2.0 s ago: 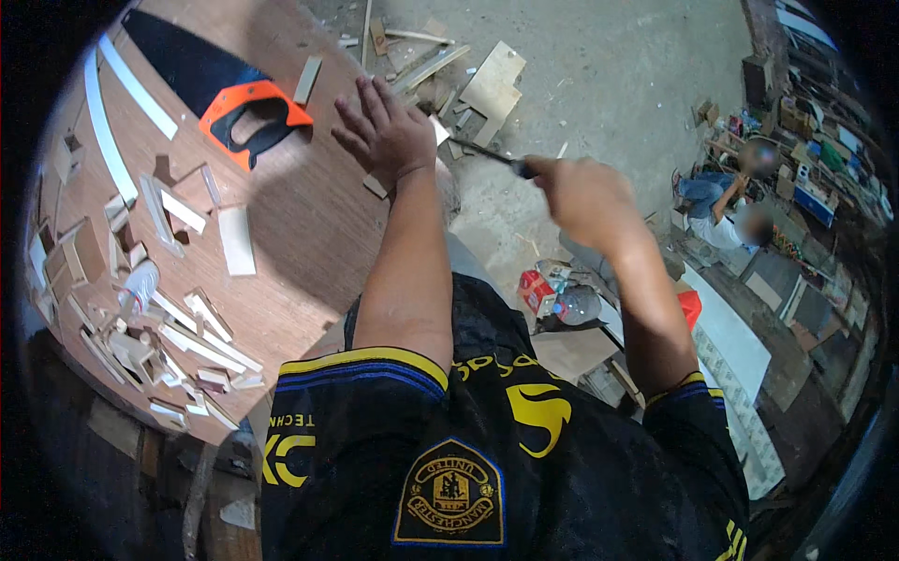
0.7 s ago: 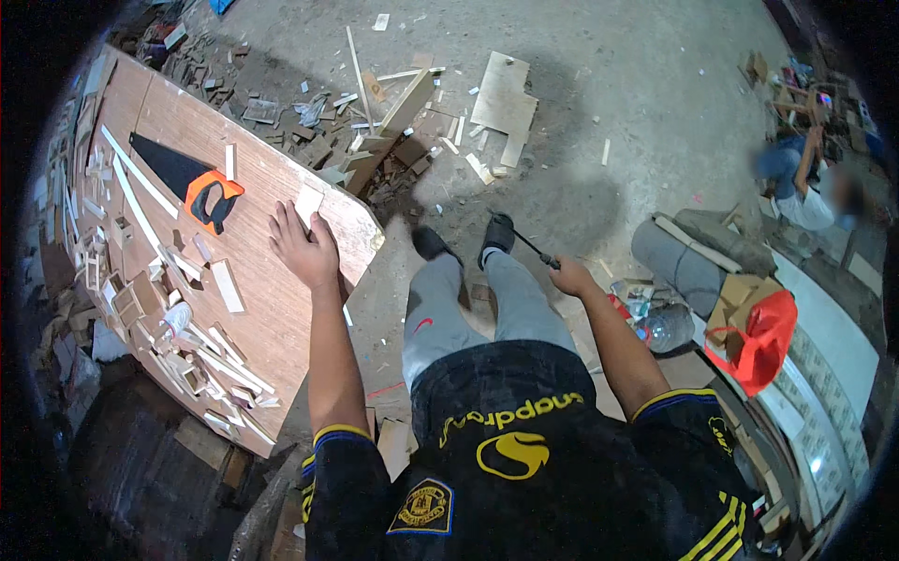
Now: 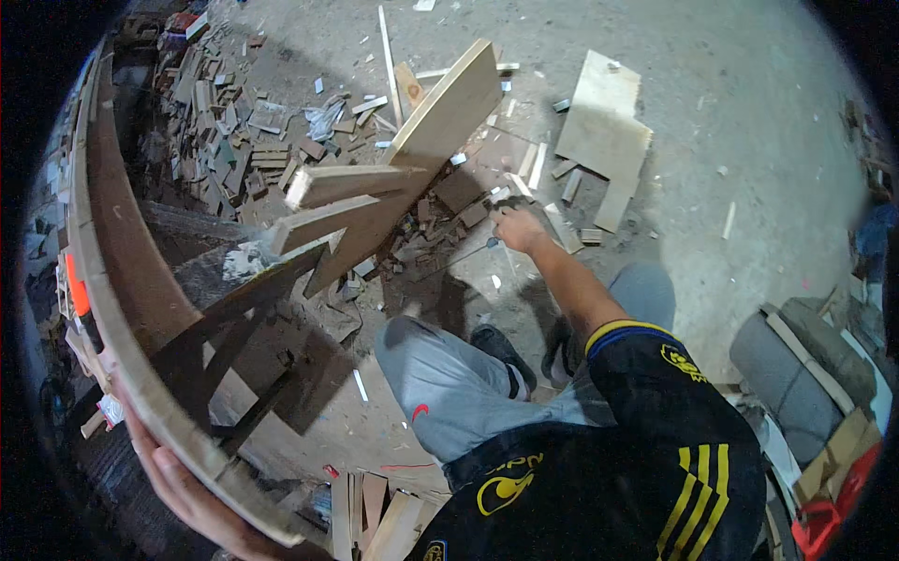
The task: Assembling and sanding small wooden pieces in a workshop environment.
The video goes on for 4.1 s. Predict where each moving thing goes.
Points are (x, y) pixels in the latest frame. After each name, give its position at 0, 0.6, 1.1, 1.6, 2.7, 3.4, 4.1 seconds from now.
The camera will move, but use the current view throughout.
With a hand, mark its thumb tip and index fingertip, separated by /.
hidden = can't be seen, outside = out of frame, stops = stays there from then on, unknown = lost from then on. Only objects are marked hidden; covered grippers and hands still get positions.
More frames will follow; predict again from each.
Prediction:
hacksaw blade with wrapped handle: (479, 248) (456, 249) (668, 183) hidden hidden hidden hidden
left hand: (149, 448)/(125, 403) (161, 445)/(124, 381) (206, 374)/(162, 350) unknown
right hand: (503, 240)/(504, 237) (498, 229)/(502, 227) (606, 271)/(618, 269) unknown

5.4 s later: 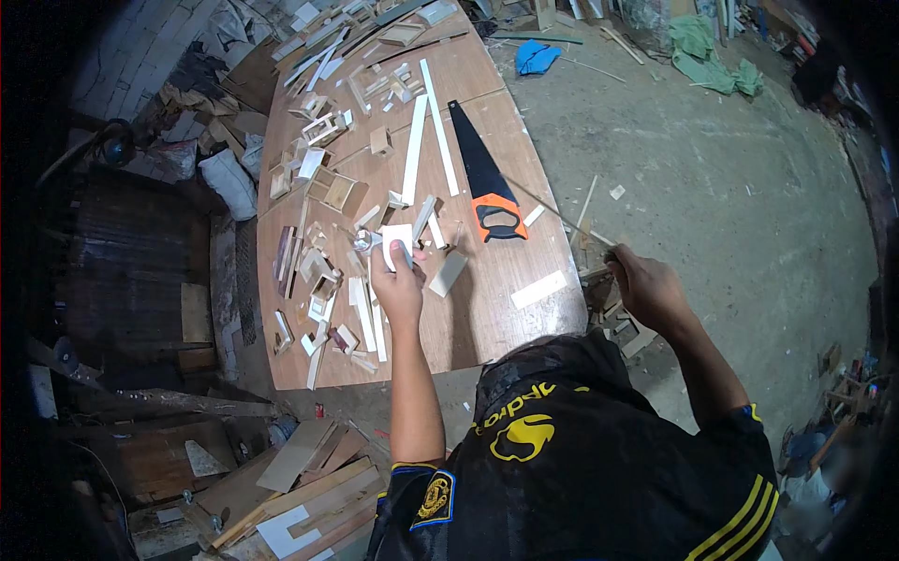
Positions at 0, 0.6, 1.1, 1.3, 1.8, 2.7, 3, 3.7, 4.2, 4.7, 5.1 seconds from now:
hacksaw blade with wrapped handle: (562, 219) (445, 225) (442, 319) (461, 320) (477, 343) (395, 477) (384, 483) (386, 411) (409, 359) (414, 332) (386, 346)
small pale wooden piece: (398, 245) (447, 293) (468, 323) (484, 323) (506, 350) (415, 478) (399, 482) (414, 421) (435, 369) (433, 356) (414, 359)
left hand: (395, 241)/(404, 245) (445, 291)/(450, 282) (487, 318)/(489, 301) (508, 331)/(506, 306) (527, 357)/(521, 355) (424, 486)/(424, 476) (412, 490)/(407, 479) (424, 411)/(437, 426) (447, 360)/(468, 369) (448, 335)/(462, 356) (424, 354)/(446, 352)
right hand: (610, 273)/(614, 269) (517, 293)/(511, 280) (524, 338)/(518, 322) (541, 345)/(535, 327) (548, 375)/(546, 355) (438, 496)/(432, 480) (423, 500)/(418, 483) (456, 433)/(446, 418) (488, 380)/(480, 359) (485, 358)/(481, 337) (462, 377)/(456, 356)

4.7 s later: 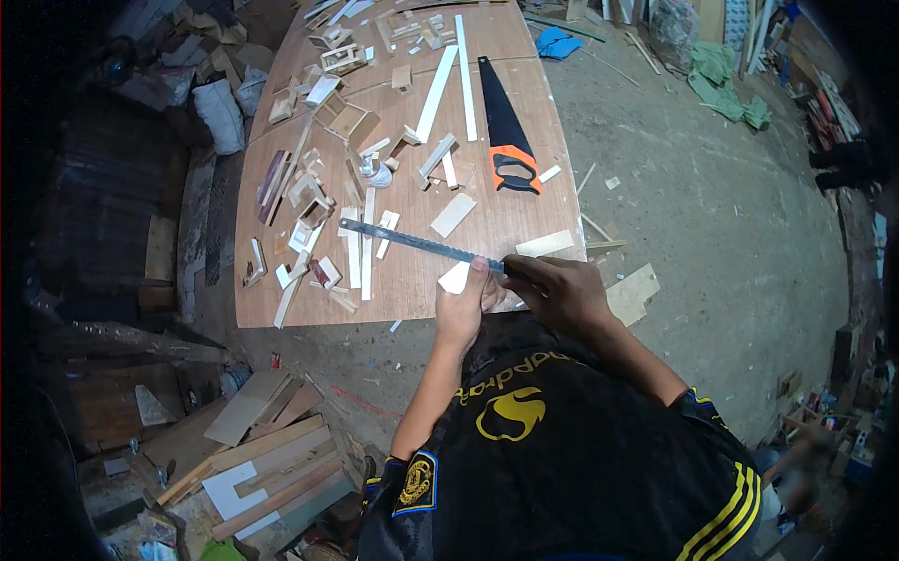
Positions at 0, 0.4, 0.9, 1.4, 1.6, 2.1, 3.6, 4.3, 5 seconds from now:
hacksaw blade with wrapped handle: (438, 248) (405, 258) (365, 281) (327, 295) (333, 293) (358, 287) (514, 228) (472, 234) (479, 256)
small pale wooden piece: (455, 278) (433, 279) (365, 300) (347, 311) (355, 317) (377, 312) (448, 262) (501, 261) (505, 277)
left hand: (477, 256)/(485, 284) (451, 271)/(467, 277) (383, 294)/(386, 306) (362, 349)/(362, 312) (378, 339)/(368, 314) (406, 318)/(390, 312) (461, 249)/(465, 256) (529, 272)/(507, 253) (534, 265)/(505, 271)
right hand: (513, 286)/(512, 263) (489, 302)/(485, 277) (406, 325)/(411, 308) (382, 363)/(390, 344) (389, 365)/(399, 345) (410, 360)/(424, 341) (526, 323)/(521, 306) (552, 283)/(536, 246) (549, 282)/(548, 270)

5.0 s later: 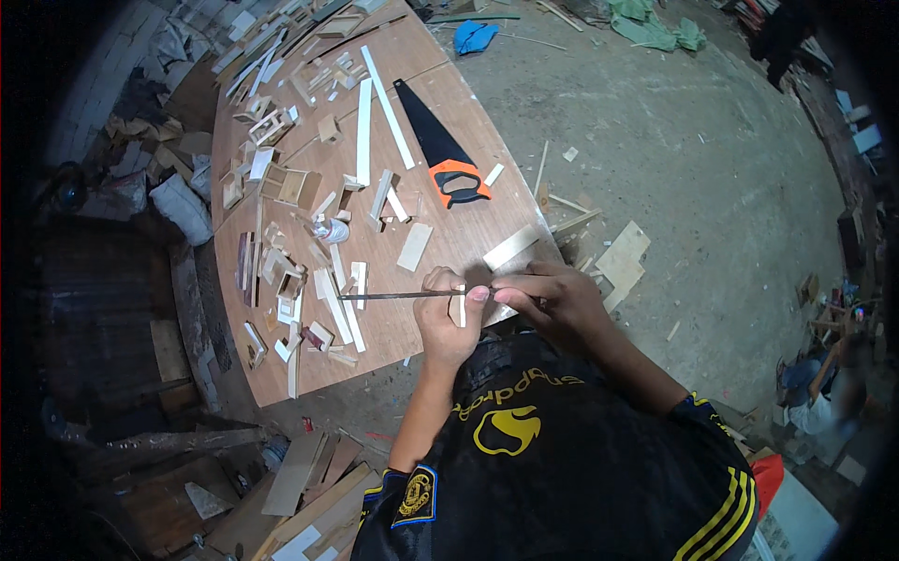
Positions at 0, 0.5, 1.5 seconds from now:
hacksaw blade with wrapped handle: (428, 295) (454, 290) (330, 400)
small pale wooden piece: (462, 304) (484, 306) (364, 409)
left hand: (486, 284)/(463, 298) (507, 287)/(487, 303) (375, 400)/(370, 395)
right hand: (504, 298)/(502, 284) (526, 308)/(528, 293) (386, 421)/(388, 405)

